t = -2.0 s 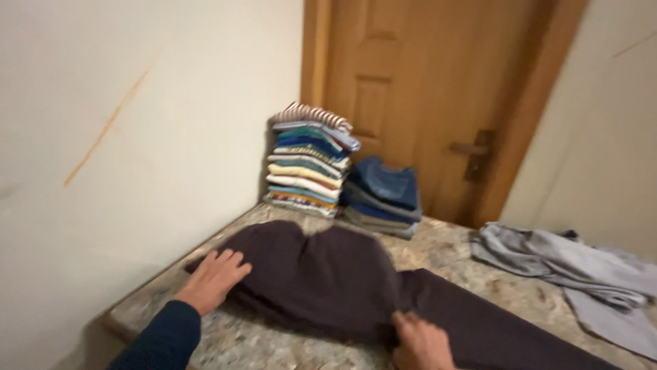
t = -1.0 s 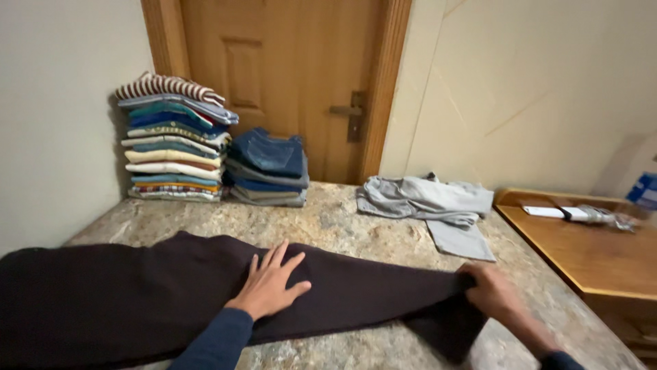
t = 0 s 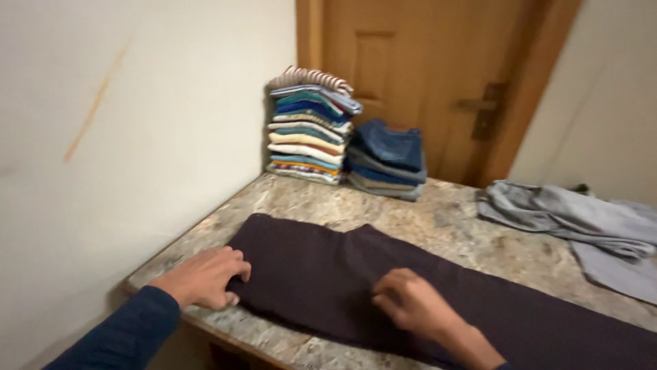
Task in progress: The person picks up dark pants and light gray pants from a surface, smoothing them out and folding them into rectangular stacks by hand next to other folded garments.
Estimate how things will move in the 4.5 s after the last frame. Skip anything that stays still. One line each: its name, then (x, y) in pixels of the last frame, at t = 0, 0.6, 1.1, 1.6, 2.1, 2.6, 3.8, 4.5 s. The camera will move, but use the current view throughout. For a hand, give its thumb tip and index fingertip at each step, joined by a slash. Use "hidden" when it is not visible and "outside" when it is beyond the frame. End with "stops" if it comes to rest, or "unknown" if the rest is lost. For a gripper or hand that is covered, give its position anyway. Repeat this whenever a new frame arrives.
dark brown pants: (380, 288) (366, 284) (340, 300) stops
left hand: (236, 298)/(240, 278) (239, 266)/(246, 261) (268, 256)/(263, 234) (360, 281)/(359, 256) (394, 299)/(388, 270) (435, 304)/(432, 278) (438, 307)/(432, 279) (582, 365)/(576, 332)
right hand: (378, 301)/(380, 292) (321, 304)/(320, 303) (428, 269)/(434, 255) (367, 281)/(376, 258) (618, 350)/(635, 342) (465, 313)/(470, 291) (570, 341)/(578, 319) (625, 353)/outside

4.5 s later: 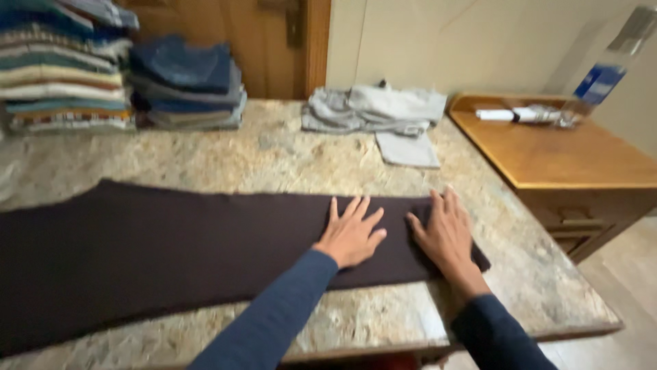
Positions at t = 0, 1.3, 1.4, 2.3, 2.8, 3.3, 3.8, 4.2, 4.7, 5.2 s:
dark brown pants: (195, 252) (127, 251) (124, 250) (118, 249) (117, 271) (128, 273) (156, 258) (143, 272) (134, 267) (123, 253)
left hand: (383, 235)/(380, 210) (253, 168)/(258, 188) (255, 197)/(254, 199) (278, 229)/(271, 203) (286, 232)/(278, 207) (267, 202)/(275, 189) (148, 204)/(160, 210) (151, 250)/(141, 231) (194, 242)/(191, 215) (206, 225)/(212, 204)
right hand: (410, 215)/(435, 188) (257, 188)/(262, 188) (264, 184)/(265, 187) (328, 220)/(343, 228) (319, 193)/(318, 199) (225, 154)/(237, 165) (172, 206)/(186, 211) (202, 247)/(209, 219) (247, 235)/(272, 205) (198, 148)/(206, 150)

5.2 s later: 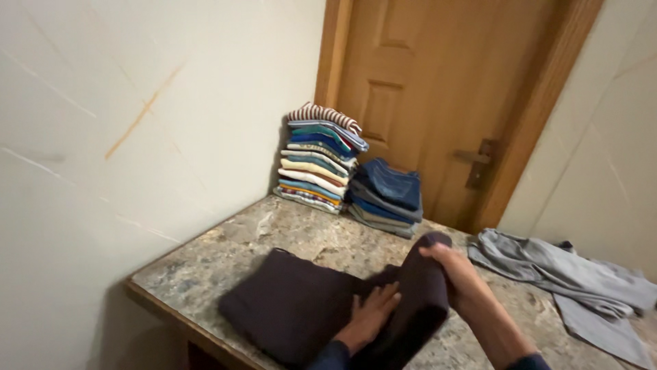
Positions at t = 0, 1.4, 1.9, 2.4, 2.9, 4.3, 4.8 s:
dark brown pants: (339, 303) (315, 267) (329, 250) (337, 272) (355, 272) (379, 223) (404, 166)
left hand: (392, 309)/(396, 293) (284, 224)/(282, 232) (273, 199)/(264, 194) (275, 272)/(258, 266) (309, 251)/(313, 255) (363, 203)/(356, 199) (390, 142)/(378, 138)
right hand: (423, 250)/(421, 252) (271, 278)/(297, 233) (376, 227)/(383, 229) (306, 267)/(292, 255) (345, 258)/(339, 252) (415, 240)/(424, 250) (435, 171)/(446, 183)

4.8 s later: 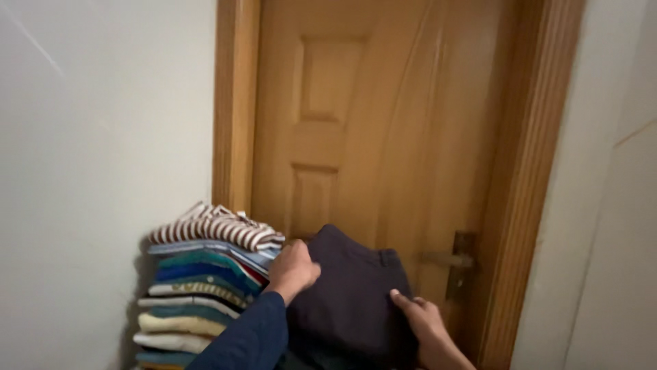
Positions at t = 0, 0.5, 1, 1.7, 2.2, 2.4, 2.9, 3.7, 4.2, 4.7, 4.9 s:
dark brown pants: (349, 303) (332, 309) stops
left hand: (323, 265)/(305, 257) (351, 345)/(351, 312) outside outside outside outside/(527, 360) outside outside outside outside outside
right hand: (399, 295)/(418, 306) (402, 345)/(420, 352) outside outside outside outside outside outside outside outside outside

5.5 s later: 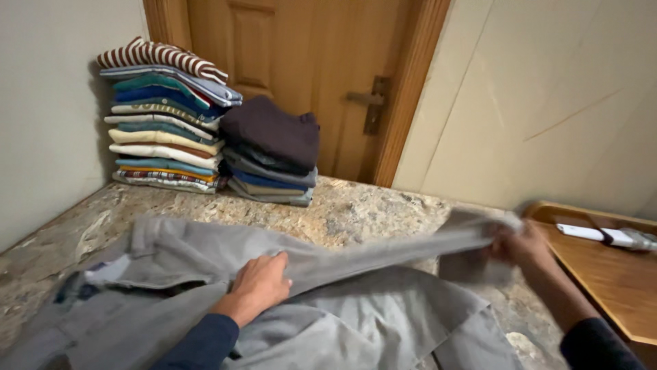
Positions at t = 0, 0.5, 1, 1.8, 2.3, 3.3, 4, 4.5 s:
light gray pants: (282, 303) (286, 304) (261, 306) (301, 322) (272, 327) (272, 327) (272, 327) (247, 284)
left hand: (290, 283)/(281, 266) (300, 298)/(289, 274) (273, 275)/(268, 266) outside outside/(327, 339) outside/(263, 338) outside/(104, 325) (107, 292)/(86, 277)
right hand: (500, 230)/(497, 233) (482, 278)/(471, 267) (454, 332)/(470, 310) outside outside/(475, 344) outside (246, 345)/(262, 308) (162, 293)/(171, 272)

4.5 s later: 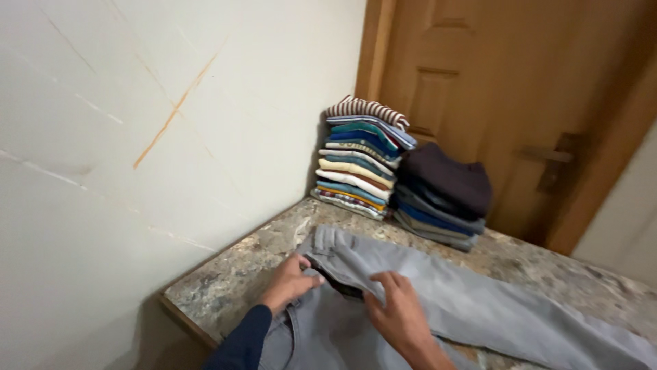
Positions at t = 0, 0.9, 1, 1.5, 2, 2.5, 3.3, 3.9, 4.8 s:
light gray pants: (431, 313) (416, 314) (422, 317) (419, 322) (418, 313) (416, 319) (402, 311) (401, 317) (405, 317)
left hand: (319, 283)/(305, 268) (351, 295)/(348, 294) (359, 304)/(353, 298) (353, 300)/(351, 296) (334, 264)/(330, 257) (312, 274)/(307, 271) (304, 272)/(300, 268) stops
right hand: (370, 297)/(376, 282) (362, 263)/(359, 269) (364, 264)/(362, 270) (365, 266)/(364, 270) (361, 264)/(362, 268) (367, 277)/(364, 279) (303, 263)/(310, 258) (313, 267)/(314, 269) (313, 268)/(316, 270)

